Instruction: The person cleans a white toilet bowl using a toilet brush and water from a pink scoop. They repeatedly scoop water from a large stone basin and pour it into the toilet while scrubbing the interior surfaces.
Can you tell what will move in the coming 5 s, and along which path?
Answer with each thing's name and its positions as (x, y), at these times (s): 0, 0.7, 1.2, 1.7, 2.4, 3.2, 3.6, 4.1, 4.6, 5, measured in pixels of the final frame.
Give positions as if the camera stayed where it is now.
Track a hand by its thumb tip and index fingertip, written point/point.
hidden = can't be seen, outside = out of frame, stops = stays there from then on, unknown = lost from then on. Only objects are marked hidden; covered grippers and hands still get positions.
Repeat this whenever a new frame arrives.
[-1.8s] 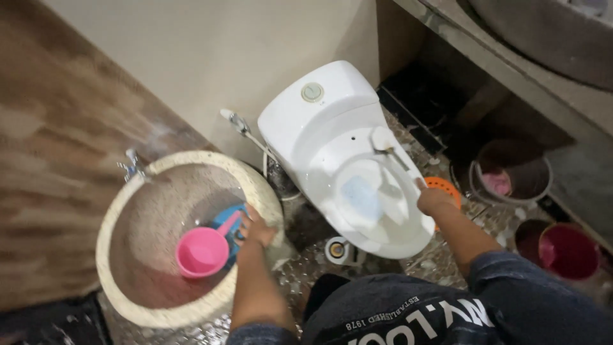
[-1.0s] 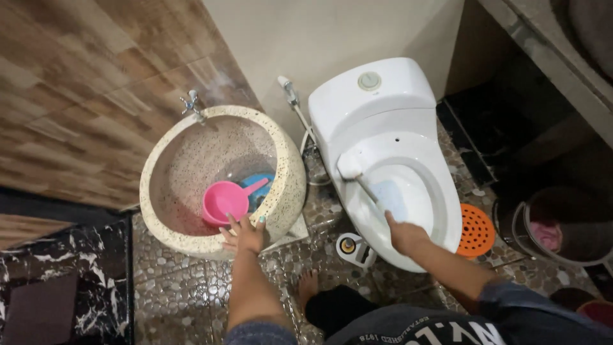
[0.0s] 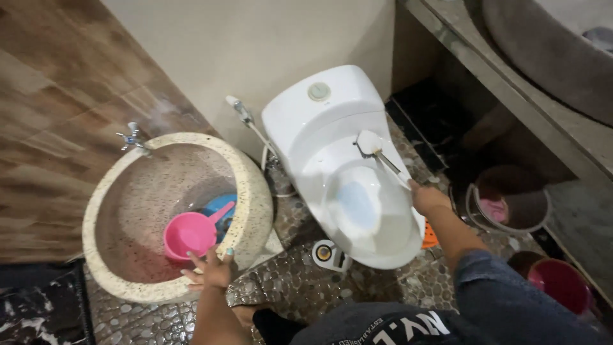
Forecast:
white toilet brush: (393, 168) (415, 188) (344, 200) (346, 224) (352, 190) (374, 175) (370, 181) (359, 182) (309, 184) (317, 169)
right hand: (417, 194)/(411, 183) (430, 231)/(431, 208) (377, 235)/(370, 217) (383, 265)/(375, 242) (375, 229)/(368, 210) (395, 211)/(391, 192) (391, 213)/(387, 198) (380, 217)/(377, 198) (320, 200)/(315, 205) (325, 186)/(321, 190)

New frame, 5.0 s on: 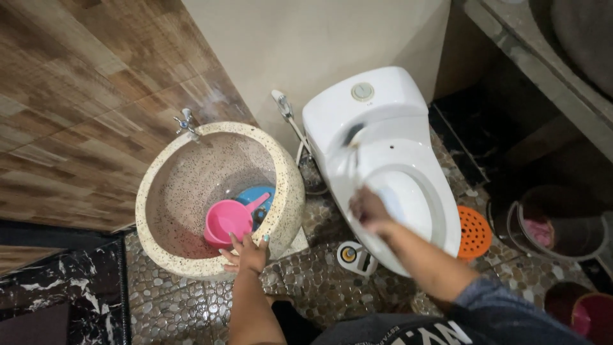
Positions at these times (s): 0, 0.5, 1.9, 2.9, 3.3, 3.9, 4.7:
white toilet brush: (356, 166) (340, 175) (382, 151) (402, 146) (357, 165) (370, 178) (373, 189)
left hand: (265, 235)/(252, 235) (265, 235)/(252, 235) (265, 237)/(254, 232) (264, 237)/(254, 233) (266, 236)/(255, 233) (266, 236)/(254, 234) (276, 255)/(257, 231)
right hand: (362, 184)/(358, 188) (346, 200)/(342, 202) (382, 170)/(380, 170) (388, 167)/(396, 161) (359, 187)/(357, 183) (369, 211)/(376, 197) (389, 232)/(387, 210)

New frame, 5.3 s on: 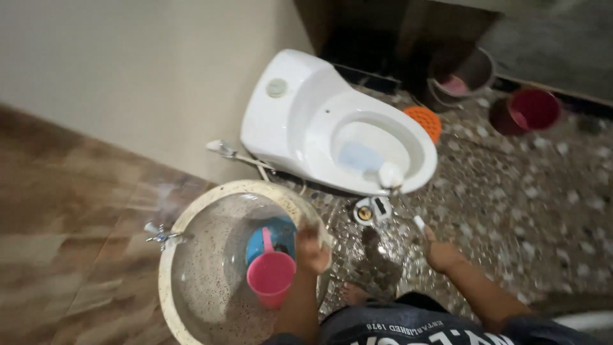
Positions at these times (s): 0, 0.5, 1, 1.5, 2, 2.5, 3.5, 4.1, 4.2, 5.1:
white toilet brush: (409, 205) (436, 216) (425, 224) (422, 225) (410, 226) (399, 229) (393, 230) (408, 223) (422, 222) (428, 223)
left hand: (326, 242)/(317, 220) (329, 258)/(309, 227) (326, 261)/(307, 230) (325, 259)/(306, 229) (321, 260)/(306, 229) stops
right hand: (423, 251)/(426, 238) (440, 261)/(439, 246) (420, 270)/(428, 252) (420, 275)/(424, 255) (418, 267)/(417, 247) (410, 279)/(408, 258) (411, 278)/(411, 260) (416, 269)/(421, 255) (420, 267)/(425, 248) (427, 270)/(433, 246)

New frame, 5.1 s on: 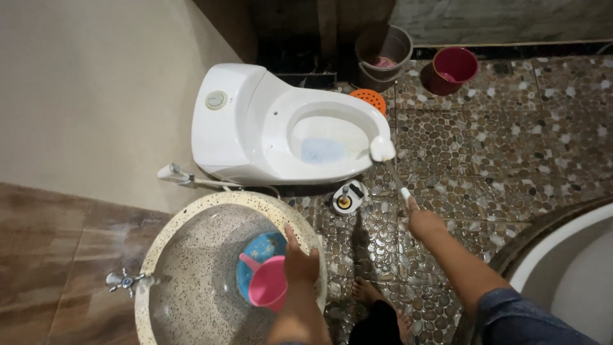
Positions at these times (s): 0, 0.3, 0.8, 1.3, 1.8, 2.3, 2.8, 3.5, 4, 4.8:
white toilet brush: (398, 179) (376, 200) (389, 193) (392, 187) (381, 190) (380, 190) (370, 196) (398, 180) (390, 193) (405, 145)
right hand: (414, 222)/(411, 199) (404, 231)/(406, 230) (409, 228)/(414, 228) (409, 232)/(405, 213) (400, 238)/(394, 216) (400, 236)/(396, 216) (402, 235)/(396, 217) (414, 215)/(411, 210) (418, 234)/(416, 228) (433, 172)/(423, 161)

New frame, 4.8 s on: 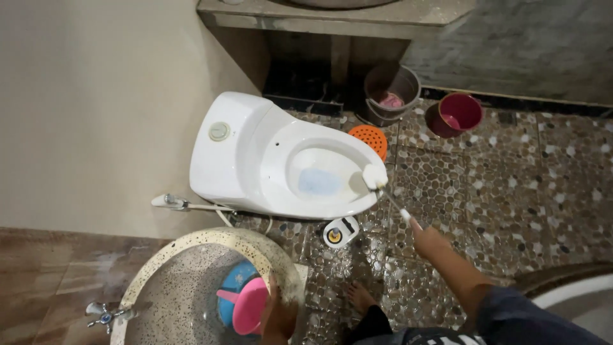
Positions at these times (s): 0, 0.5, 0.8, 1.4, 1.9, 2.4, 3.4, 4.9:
white toilet brush: (395, 202) (403, 197) (392, 179) (393, 162) (397, 158) (384, 154) (309, 154) (296, 187)
left hand: (293, 303)/(268, 273) (289, 300)/(265, 275) (291, 301)/(262, 280) (312, 307)/(274, 305) (311, 311)/(280, 304) (316, 319)/(282, 302) (293, 308)/(267, 300) (291, 328)/(265, 305)
right hand: (419, 235)/(411, 220) (437, 229)/(421, 209) (426, 216)/(414, 194) (435, 177)/(416, 164) (416, 158)/(433, 169) (418, 176)/(404, 159) (346, 165)/(326, 154) (333, 186)/(319, 182)

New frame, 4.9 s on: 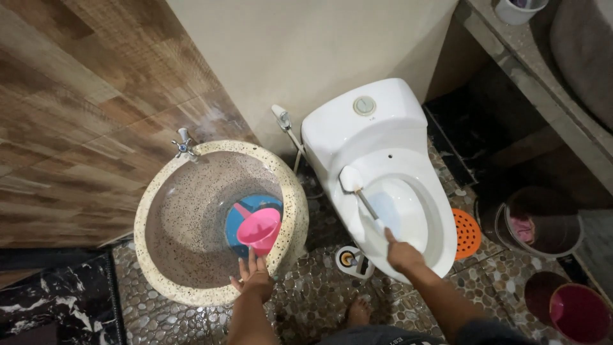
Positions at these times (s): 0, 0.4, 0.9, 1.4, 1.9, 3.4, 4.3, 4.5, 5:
white toilet brush: (369, 207) (403, 189) (414, 189) (402, 187) (399, 191) (414, 197) (403, 198) (413, 197) (407, 195)
left hand: (259, 287)/(261, 251) (265, 282)/(261, 254) (264, 285)/(261, 253) (264, 284)/(261, 253) (268, 284)/(262, 254) (266, 284)/(264, 251) (279, 277)/(261, 251) stops
right hand: (396, 242)/(389, 224) (417, 220)/(416, 210) (425, 223)/(421, 206) (419, 219)/(415, 205) (422, 225)/(416, 210) (431, 234)/(425, 218) (426, 234)/(417, 217) (421, 233)/(419, 213) (420, 233)/(417, 215)

